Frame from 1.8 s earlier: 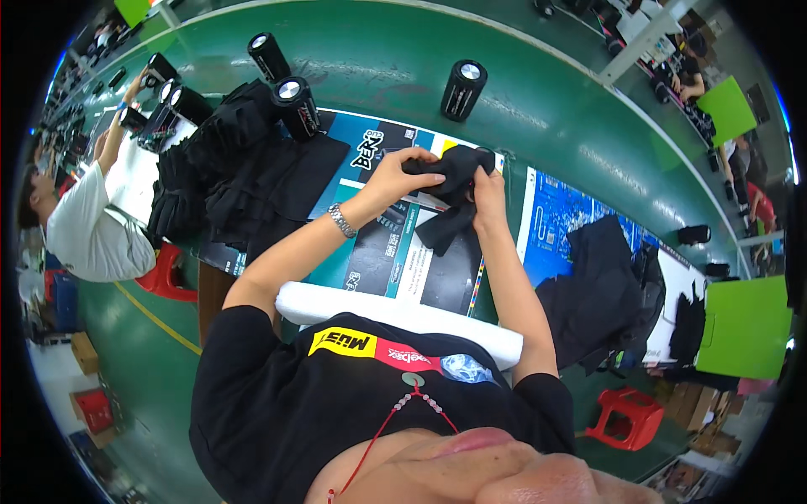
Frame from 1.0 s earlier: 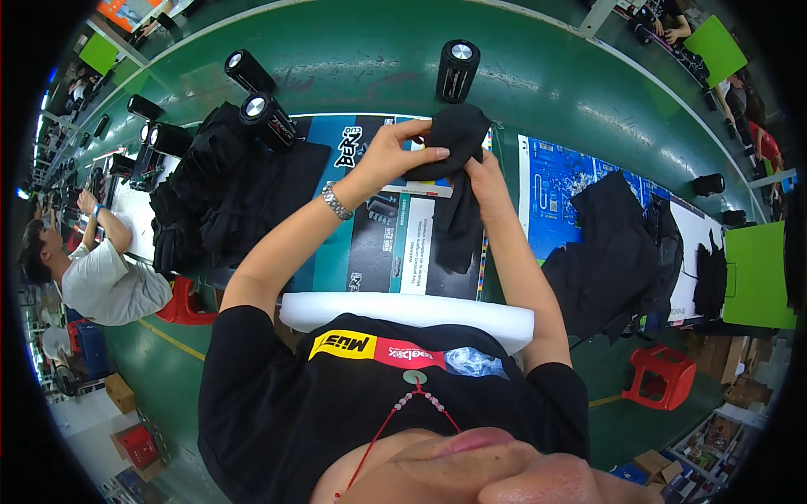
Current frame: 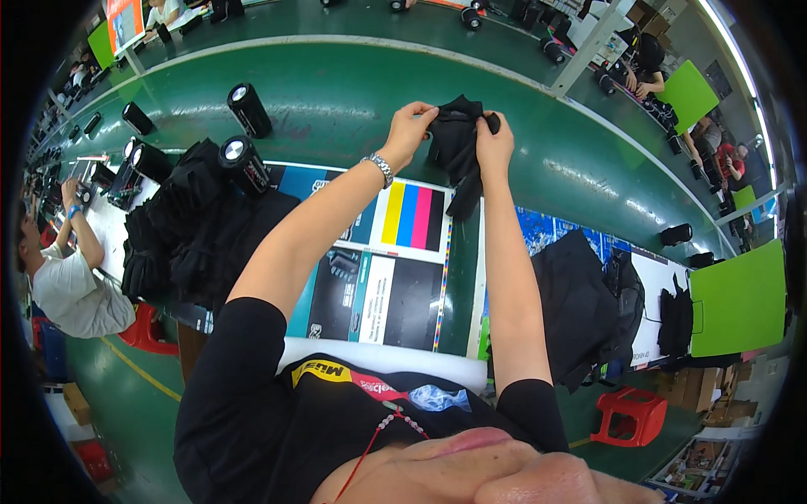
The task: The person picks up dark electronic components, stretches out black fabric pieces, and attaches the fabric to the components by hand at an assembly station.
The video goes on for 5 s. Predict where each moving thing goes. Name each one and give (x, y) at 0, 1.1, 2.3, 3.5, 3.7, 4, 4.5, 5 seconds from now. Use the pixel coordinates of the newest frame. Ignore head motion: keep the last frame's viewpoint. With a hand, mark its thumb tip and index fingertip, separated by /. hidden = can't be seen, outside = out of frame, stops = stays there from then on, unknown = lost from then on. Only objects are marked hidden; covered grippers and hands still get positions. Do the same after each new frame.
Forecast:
black cylindrical speaker: (413, 132) (413, 132) (495, 159) (460, 135) (475, 143) (478, 151) (496, 156) (506, 158)
black fabric piece: (454, 132) (475, 142) (477, 178) (459, 145) (470, 149) (469, 154) (503, 139) (507, 152)
black fabric piece: (465, 195) (497, 204) (498, 220) (487, 217) (489, 217) (490, 217) (495, 220) (533, 188)
left hand: (437, 109)/(439, 112) (488, 109)/(462, 123) (471, 150)/(467, 153) (404, 118)/(436, 120) (406, 95)/(418, 104) (480, 115)/(477, 120) (511, 137)/(504, 134) (497, 100)/(513, 115)
right hand: (480, 117)/(484, 115) (491, 126)/(490, 133) (506, 156)/(509, 157) (484, 131)/(484, 139) (463, 143)/(489, 117) (472, 141)/(495, 125) (495, 143)/(500, 146) (544, 138)/(539, 139)

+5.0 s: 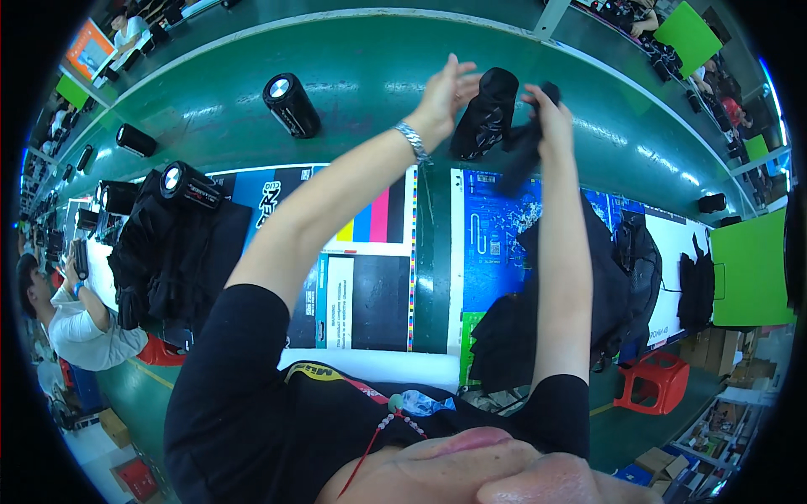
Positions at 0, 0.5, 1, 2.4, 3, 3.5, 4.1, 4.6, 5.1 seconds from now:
black cylindrical speaker: (483, 118) (488, 129) (534, 157) stops
black cylindrical speaker: (291, 106) (291, 106) (291, 106) (291, 106) (291, 106) (291, 106) (291, 106) (291, 106) (458, 111)
black fabric piece: (488, 110) (477, 144) (511, 142) hidden hidden hidden hidden hidden hidden
black fabric piece: (523, 149) (480, 177) (560, 165) (386, 184) (387, 158) (396, 159) (422, 93) (439, 95) (448, 126)
black fabric piece: hidden hidden hidden hidden (389, 241) (405, 252) (445, 177) (470, 166) (476, 184)
left hand: (461, 52)/(485, 66) (461, 89)/(481, 106) (448, 65)/(463, 78) (365, 144)/(362, 125) (381, 135)/(388, 125) (374, 130)/(383, 124) (398, 81)/(395, 72) (422, 84)/(420, 94) (440, 93)/(441, 94)
right hand: (530, 89)/(525, 91) (504, 101)/(506, 112) (605, 98)/(576, 94) (407, 139)/(413, 146) (399, 127)/(398, 118) (419, 130)/(402, 130) (454, 83)/(457, 78) (465, 94)/(459, 98) (473, 119)/(471, 120)

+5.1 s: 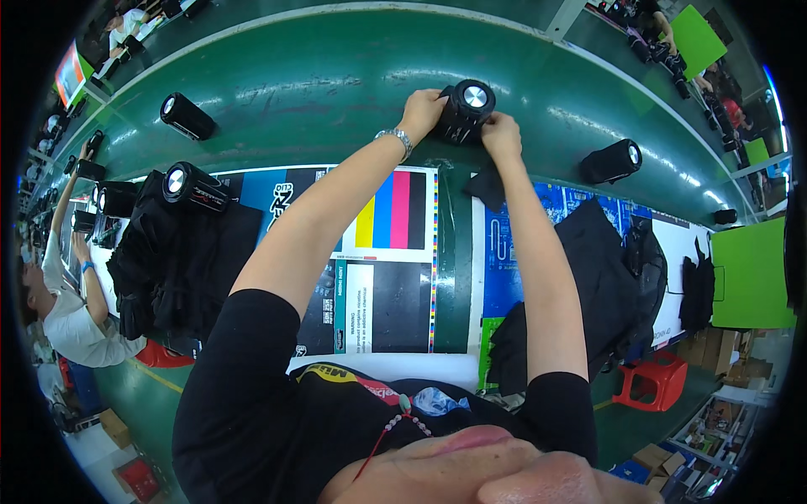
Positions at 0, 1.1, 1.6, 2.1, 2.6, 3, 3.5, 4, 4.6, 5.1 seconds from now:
black cylindrical speaker: (467, 112) (423, 151) (483, 151) (506, 184) (528, 218) (543, 245) stops
black fabric piece: (459, 129) (436, 124) (463, 99) (472, 117) (479, 133) (484, 143) hidden hidden hidden hidden
black fabric piece: (487, 188) hidden (465, 179) (476, 179) (486, 179) (492, 179) hidden hidden (457, 414) (460, 403)
white foam sheet: (385, 368) (385, 368) (385, 368) (385, 368) (385, 368) (385, 368) (364, 415) (375, 432) (349, 399) (349, 400)
left hand: (452, 94)/(453, 95) (443, 79)/(441, 84) (478, 101)/(464, 90) unknown
right hand: (485, 122)/(483, 123) (433, 117)/(463, 84) (440, 104)/(474, 98) unknown

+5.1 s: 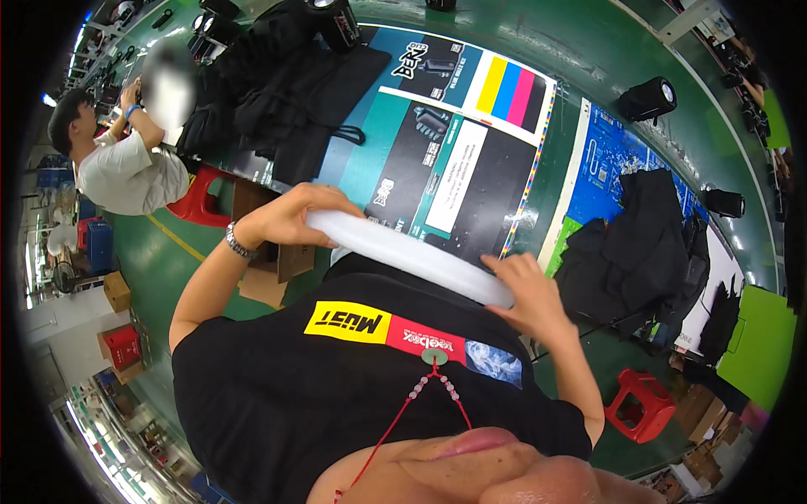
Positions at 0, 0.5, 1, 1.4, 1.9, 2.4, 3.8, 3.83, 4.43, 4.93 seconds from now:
black cylindrical speaker: outside outside outside outside outside outside outside outside outside (580, 23)
black fabric piece: (531, 281) (541, 266) (550, 249) (489, 85) (476, 97) (457, 114) (544, 12) (543, 16) (562, 23) (547, 51)
white foam sheet: (411, 256) (417, 260) (409, 237) (409, 237) (409, 237) (409, 237) hidden hidden hidden hidden
left hand: (331, 244)/(358, 216) (334, 249)/(360, 225) (382, 180)/(407, 154) (488, 62)/(498, 70) (464, 66)/(473, 66) (470, 85)/(487, 76) outside/(524, 2) (524, 0)/(526, 7) outside/(567, 6) (542, 24)/(537, 25)
right hand: (493, 301)/(494, 258) (492, 297)/(492, 273) (551, 178)/(547, 171) (543, 45)/(522, 42) (514, 81)/(518, 76) (481, 107)/(482, 98) (563, 7)/(560, 8) (562, 17)/(557, 17) (581, 15)/(575, 22) (576, 46)/(575, 51)

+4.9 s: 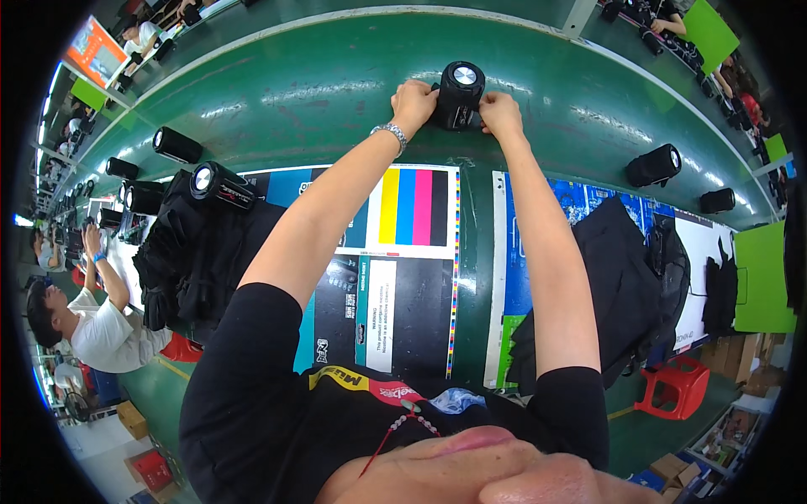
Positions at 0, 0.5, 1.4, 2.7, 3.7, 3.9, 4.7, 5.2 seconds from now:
black cylindrical speaker: (458, 96) (390, 123) (392, 115) (465, 114) (454, 153) (395, 207) stops
black cylindrical speaker: (223, 188) (223, 188) (223, 188) (223, 188) (224, 190) (234, 181) (387, 100) (388, 115)
black fabric piece: (453, 116) (456, 111) (432, 115) (479, 132) (533, 109) (527, 117) hidden hidden
black fabric piece: hidden hidden hidden hidden hidden hidden (262, 240) (318, 221)
left hand: (437, 90)/(433, 92) (432, 49)/(447, 62) (430, 71)/(420, 86) (439, 70)/(473, 85) (239, 169)/(213, 142) (248, 168)/(230, 137) (263, 225)/(246, 211) (314, 226)/(327, 225)
right hand: (480, 100)/(480, 105) (471, 94)/(467, 101) (423, 98)/(447, 74) (496, 78)/(480, 84) (537, 69)/(551, 71) (530, 72)/(570, 71) (376, 109)/(409, 81) (348, 200)/(353, 184)

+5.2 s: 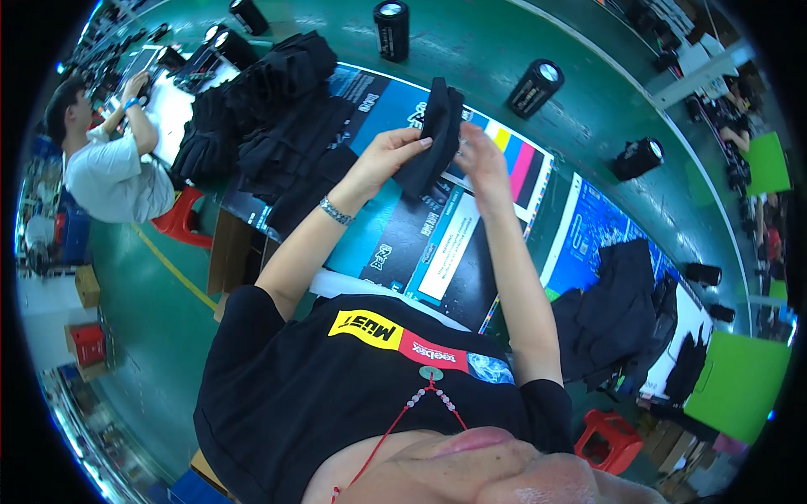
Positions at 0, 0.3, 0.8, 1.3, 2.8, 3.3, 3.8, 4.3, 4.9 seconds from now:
white foam sheet: (391, 297) (391, 297) (391, 297) (391, 297) (422, 328) (438, 322) stops
black fabric piece: (431, 139) (462, 169) (475, 184) (528, 337) (521, 363) (557, 340) (558, 196) (586, 207) (624, 152)
left hand: (428, 141)/(435, 147) (452, 139)/(459, 143) (458, 162)/(463, 160) (421, 301)/(439, 290) (445, 332)/(462, 324) (459, 321)/(479, 310) (564, 166)/(569, 167) (603, 171)/(601, 186) (623, 129)/(617, 130)
right hand: (468, 135)/(471, 125) (477, 153)/(484, 138) (503, 174)/(500, 163) (514, 346)/(523, 323) (509, 372)/(520, 355) (552, 323)/(557, 313) (613, 202)/(592, 192) (612, 217)/(607, 204) (651, 156)/(655, 149)

